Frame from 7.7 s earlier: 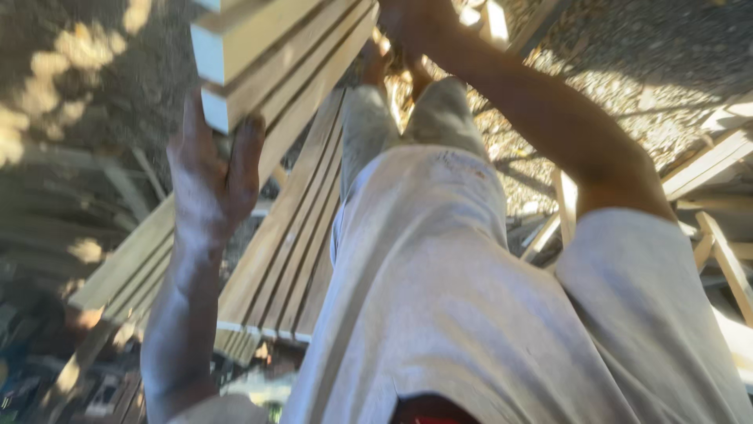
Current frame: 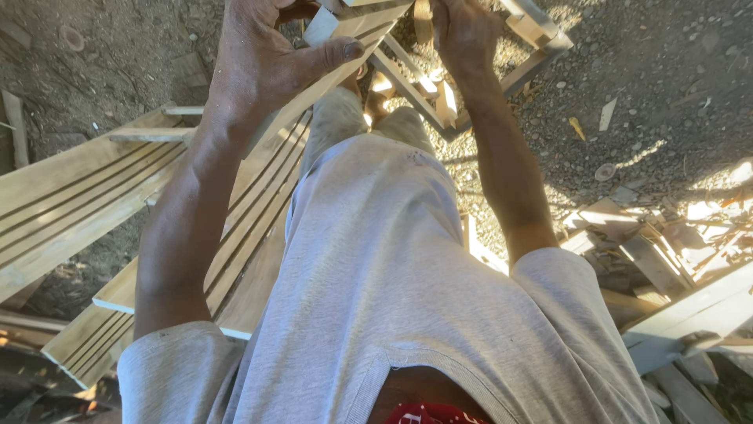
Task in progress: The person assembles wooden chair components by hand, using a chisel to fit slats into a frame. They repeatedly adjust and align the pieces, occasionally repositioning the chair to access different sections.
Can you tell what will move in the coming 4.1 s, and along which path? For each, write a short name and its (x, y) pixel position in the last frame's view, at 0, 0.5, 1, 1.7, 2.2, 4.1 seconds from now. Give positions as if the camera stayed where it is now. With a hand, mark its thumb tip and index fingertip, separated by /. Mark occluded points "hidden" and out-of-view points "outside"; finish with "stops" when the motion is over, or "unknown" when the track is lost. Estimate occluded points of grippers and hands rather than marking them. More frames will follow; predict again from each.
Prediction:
slatted wooden chair panel: (347, 41) (351, 40) (350, 23) (387, 3) outside outside
left hand: (356, 60)/(344, 18) (364, 66)/(341, 12) (362, 40)/outside (373, 58)/outside (367, 61)/outside (357, 36)/outside

